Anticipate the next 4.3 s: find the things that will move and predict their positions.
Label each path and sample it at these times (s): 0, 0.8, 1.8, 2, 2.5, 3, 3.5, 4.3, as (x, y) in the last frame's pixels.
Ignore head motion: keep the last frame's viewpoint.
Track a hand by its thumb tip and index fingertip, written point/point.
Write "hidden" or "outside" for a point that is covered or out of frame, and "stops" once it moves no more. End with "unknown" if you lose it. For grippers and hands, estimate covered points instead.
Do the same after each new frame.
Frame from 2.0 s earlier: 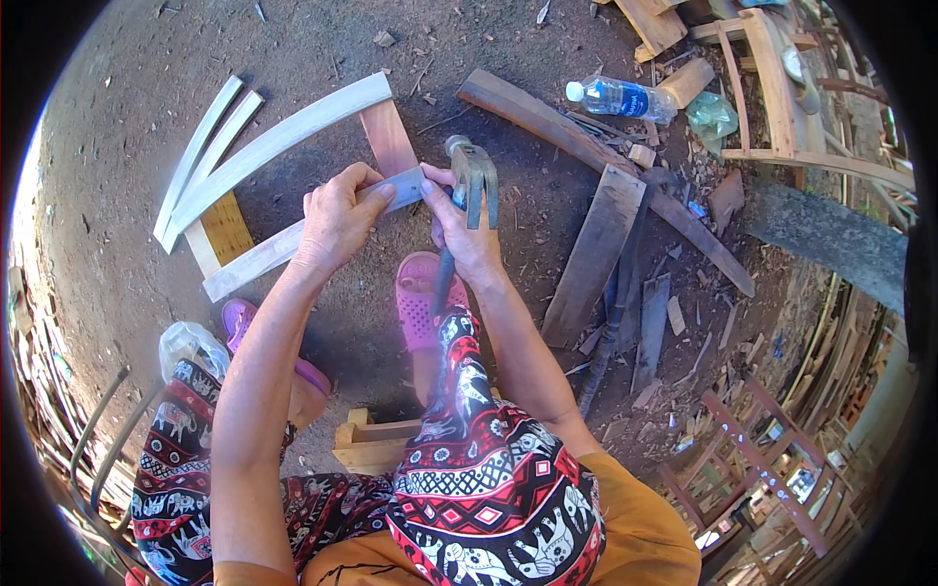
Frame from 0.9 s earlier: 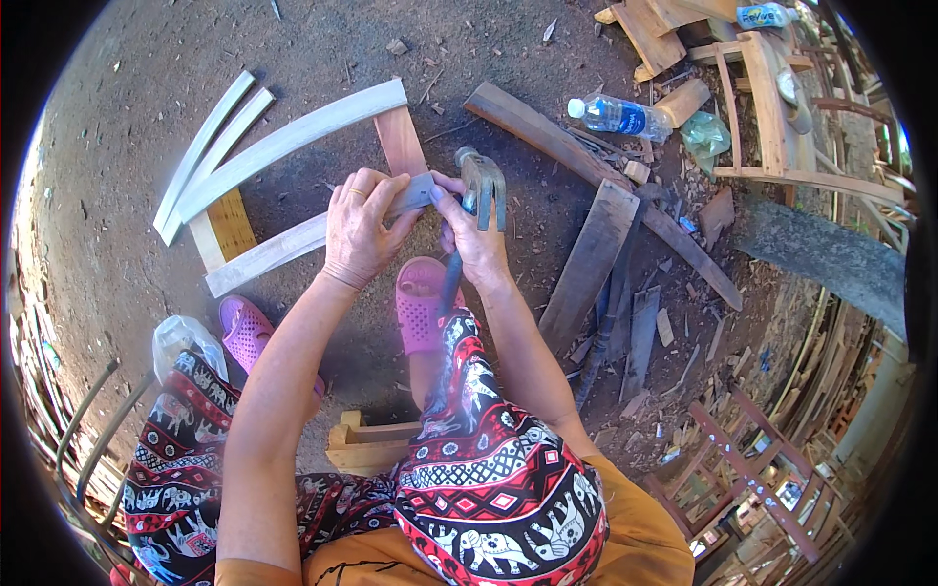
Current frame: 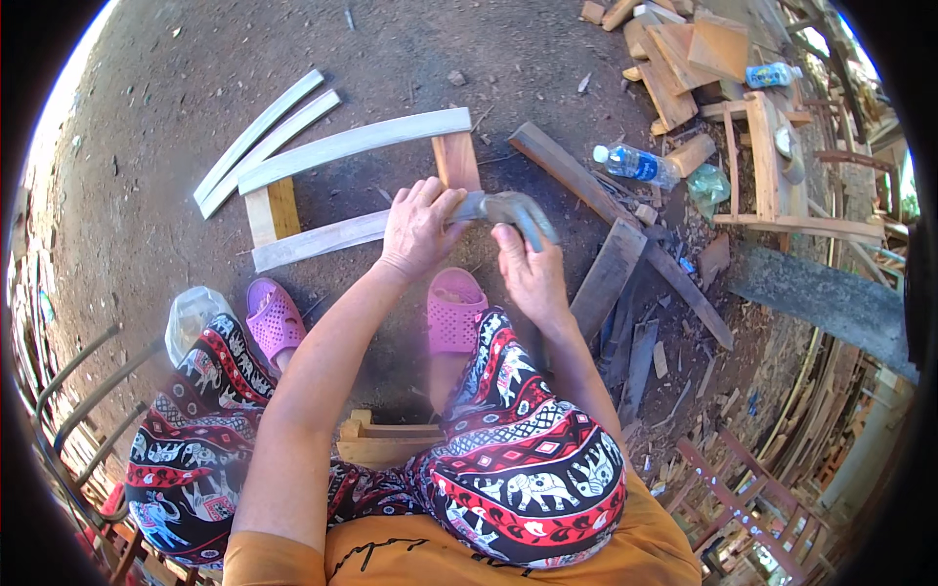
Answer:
claw hammer: (519, 234) (556, 214) (513, 223) (577, 232) (509, 212) (587, 230) (514, 216) (517, 202)
right hand: (501, 227)/(497, 215) (527, 221)/(523, 218) (495, 211)/(500, 208) (546, 226)/(544, 216) (484, 212)/(494, 207) (545, 235)/(549, 227) (495, 215)/(506, 214) (488, 207)/(503, 203)

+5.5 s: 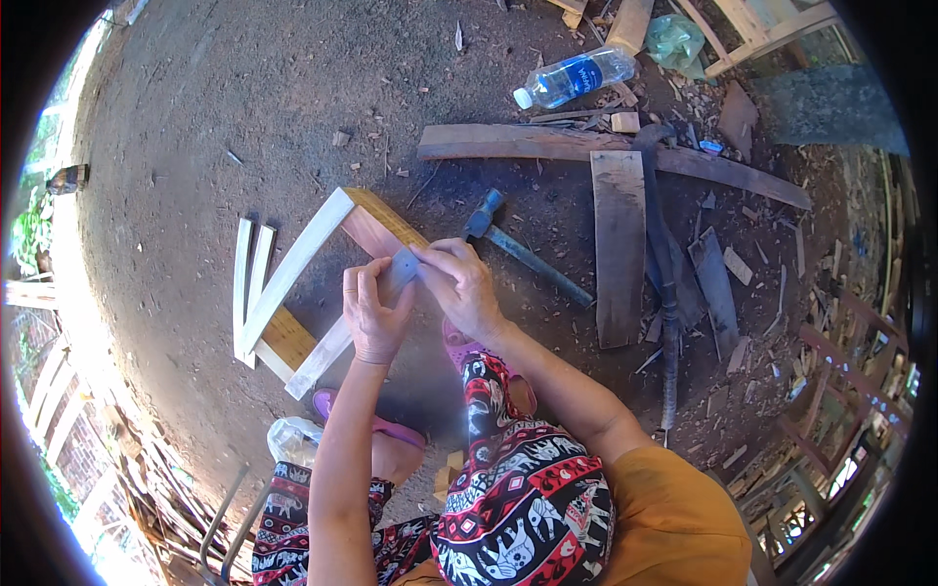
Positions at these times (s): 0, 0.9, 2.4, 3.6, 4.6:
grey curved wooden slat: (340, 334) (347, 329) (354, 319) (332, 348) (334, 346)
left hand: (409, 284)/(386, 262) (421, 279)/(392, 256) (357, 311)/(333, 279) (332, 379)/(295, 361) (335, 382)/(315, 366)
right hand: (423, 271)/(417, 248) (303, 204)/(319, 216) (396, 196)/(393, 190) (311, 259)/(275, 254) (322, 355)/(324, 339)

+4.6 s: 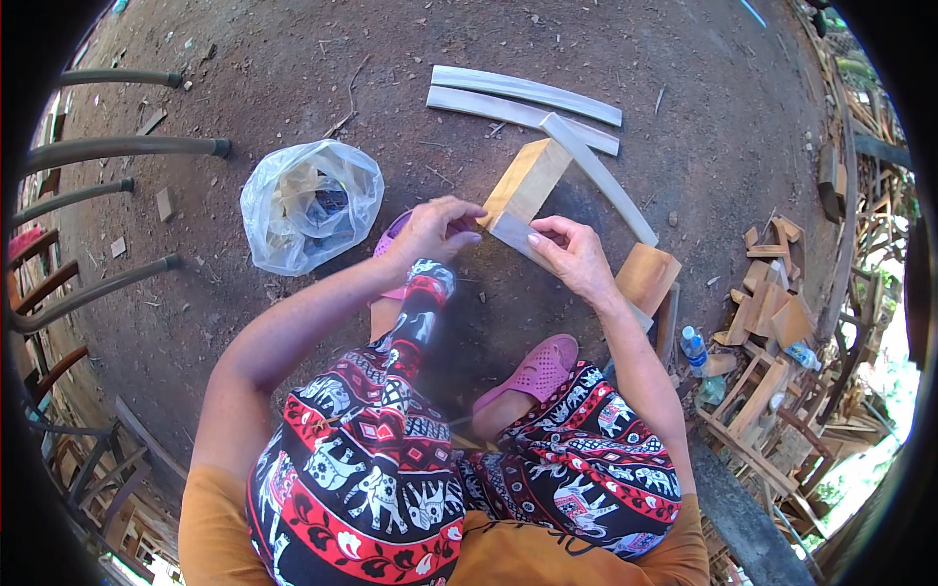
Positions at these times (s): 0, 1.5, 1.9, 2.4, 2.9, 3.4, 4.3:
grey curved wooden slat: (557, 261) (560, 267) (559, 264) (550, 251) (557, 259) (570, 273) (578, 279)
left hand: (471, 242)/(485, 212) (473, 228)/(474, 210) (496, 208)/(492, 213) (506, 202)/(502, 208) (496, 217)/(500, 211) (496, 245)/(515, 213) (465, 220)/(497, 200)
right hand: (532, 239)/(532, 227) (527, 235)/(527, 227) (531, 238)/(530, 229) (537, 237)/(536, 230) (537, 240)/(537, 231) (525, 229)/(524, 221) (511, 247)/(525, 219)

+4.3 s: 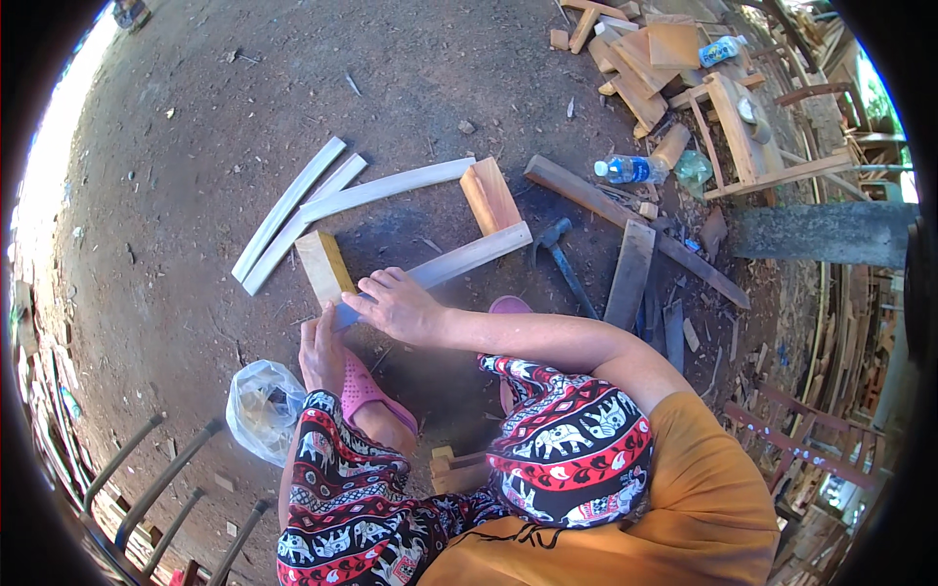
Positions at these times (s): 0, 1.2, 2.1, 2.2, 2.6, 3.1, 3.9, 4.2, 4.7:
grey curved wooden slat: (440, 270) (423, 276) (420, 277) (418, 278) (423, 276) (423, 278) (410, 282) (427, 277) (422, 280)
left hand: (336, 331)/(329, 303) (327, 336)/(318, 308) (312, 343)/(305, 313) (311, 345)/(302, 315) (314, 341)/(306, 314) (318, 341)/(310, 314) (313, 344)/(307, 317) (320, 340)/(314, 312) (329, 339)/(320, 312)
right hand: (365, 318)/(348, 296) (459, 183)/(472, 171) (509, 241)/(508, 230) (495, 227)/(505, 225) (467, 214)/(487, 209) (473, 213)/(490, 209) (508, 218)/(507, 217) (517, 243)/(516, 230) (522, 240)/(521, 228)

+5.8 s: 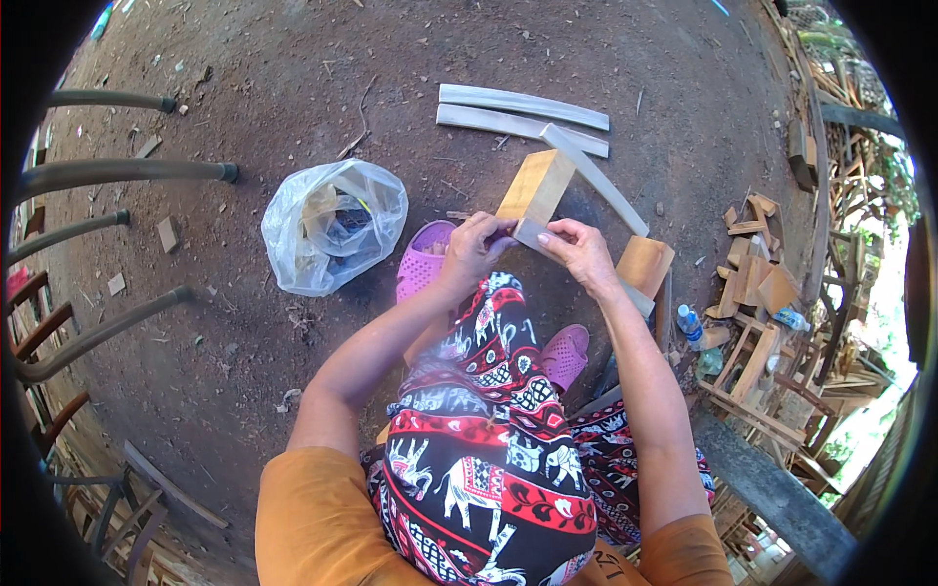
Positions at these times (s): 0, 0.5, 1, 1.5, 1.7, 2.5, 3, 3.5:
left hand: (514, 243)/(512, 222) (511, 239)/(511, 228) (366, 222)/(366, 214) (345, 223)/(342, 216) (350, 222)/(346, 215) (345, 220)/(345, 213) (339, 218)/(345, 201) (482, 226)/(488, 214)

